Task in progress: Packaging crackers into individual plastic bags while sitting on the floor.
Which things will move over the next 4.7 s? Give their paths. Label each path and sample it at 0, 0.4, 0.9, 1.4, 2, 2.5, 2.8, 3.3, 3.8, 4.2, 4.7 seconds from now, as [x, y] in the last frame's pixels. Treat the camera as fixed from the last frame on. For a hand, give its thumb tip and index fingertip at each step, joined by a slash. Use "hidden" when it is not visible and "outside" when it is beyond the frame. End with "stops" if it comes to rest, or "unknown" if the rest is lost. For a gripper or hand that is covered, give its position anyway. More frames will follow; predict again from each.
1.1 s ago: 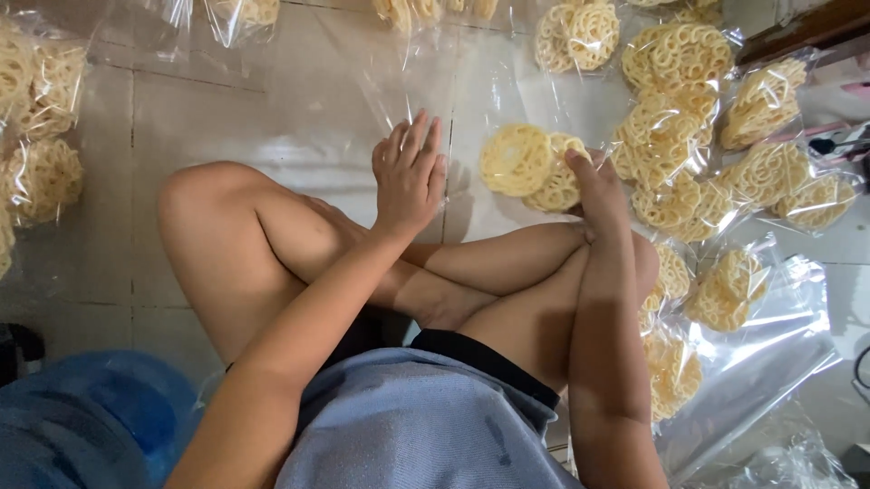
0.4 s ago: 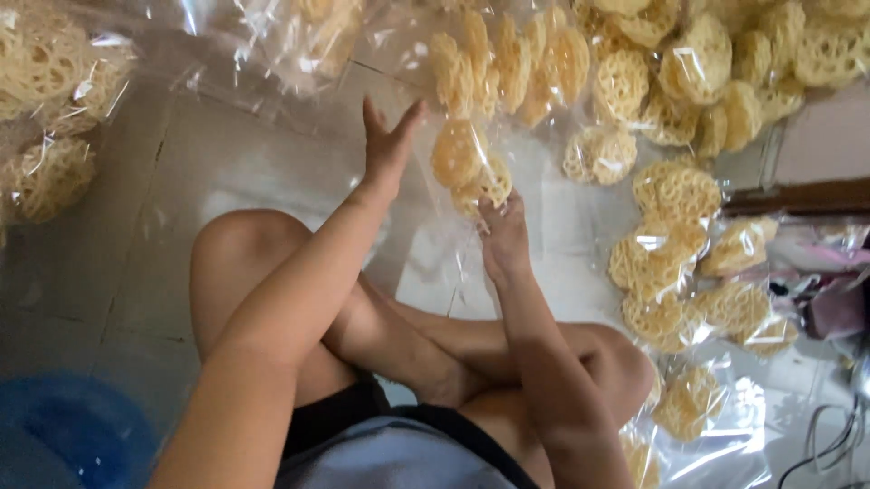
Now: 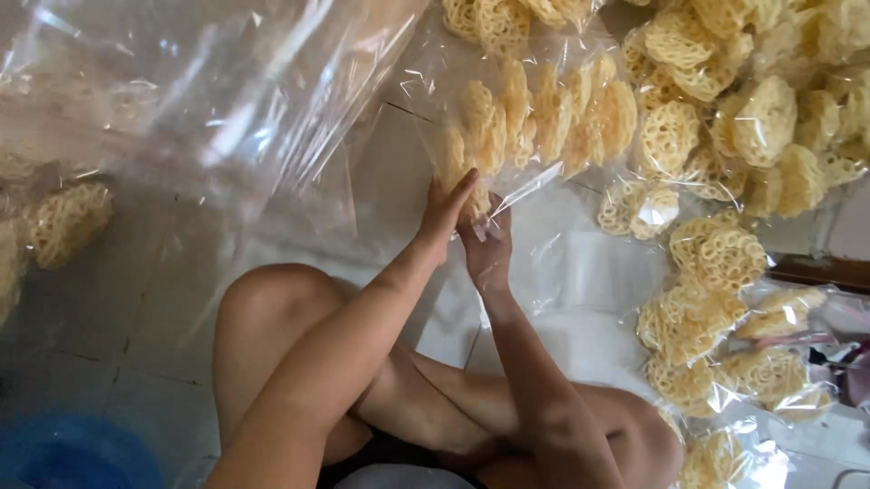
small clear bag of round crackers: [462, 166] [459, 141] [437, 124] [435, 114] [423, 116] [427, 118] [428, 122] [422, 118] [404, 116] stops
large clear bag of cracker packs: [537, 129] [527, 119] [517, 112] [510, 107] [508, 115] [509, 121] [508, 123] [504, 119] [493, 117] [487, 123] [486, 126]
left hand: [480, 160]/[436, 170] [483, 156]/[430, 161] [479, 175]/[431, 159] [444, 137]/[398, 143] [436, 147]/[416, 131] [432, 146]/[429, 144] [433, 147]/[424, 137] [436, 145]/[427, 144] [421, 140]/[384, 130] [423, 141]/[399, 124] [423, 143]/[401, 120]
right hand: [451, 217]/[480, 200] [461, 202]/[479, 188] [445, 177]/[454, 154] [468, 174]/[506, 152] [464, 165]/[477, 119] [463, 161]/[501, 132] [534, 168]/[563, 155] [531, 131]/[540, 111] [512, 146]/[542, 114] [546, 142]/[565, 130] [566, 167]/[582, 160]

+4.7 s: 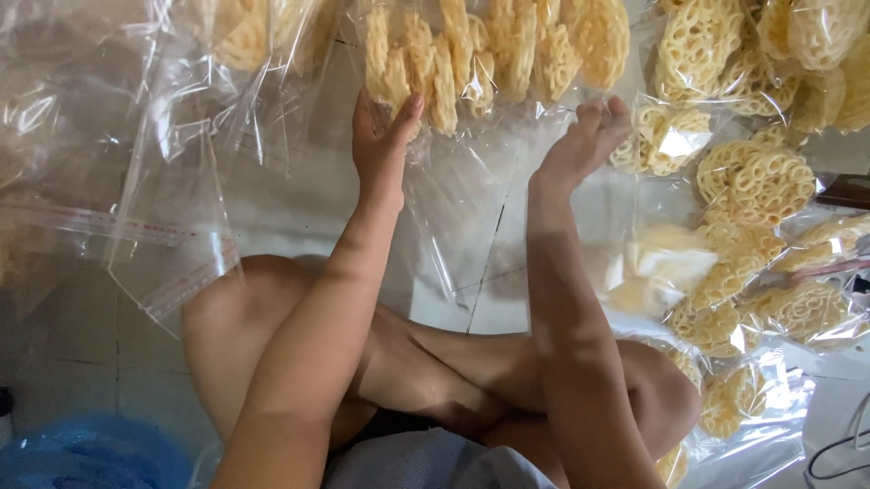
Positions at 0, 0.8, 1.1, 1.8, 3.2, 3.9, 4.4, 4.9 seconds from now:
small clear bag of round crackers: [390, 71] [415, 93] stops
large clear bag of cracker packs: [489, 71] [492, 99] [506, 111] stops
small clear bag of lattice crackers: [659, 269] [536, 273] [536, 273] [621, 292] [508, 293] [526, 315] [522, 303] [523, 326]
left hand: [416, 102]/[388, 74] [400, 102]/[357, 85] [405, 138]/[365, 120] [472, 279]/[489, 225] [486, 277]/[469, 224] [498, 303]/[487, 263] [490, 274]/[485, 259] [436, 262]/[456, 227]
right hand: [591, 105]/[610, 92] [571, 265]/[572, 245] [571, 273]/[604, 248] [658, 286]/[660, 278] [571, 331]/[555, 282] [544, 332]/[549, 285] [547, 332]/[564, 270] [548, 333]/[556, 285]

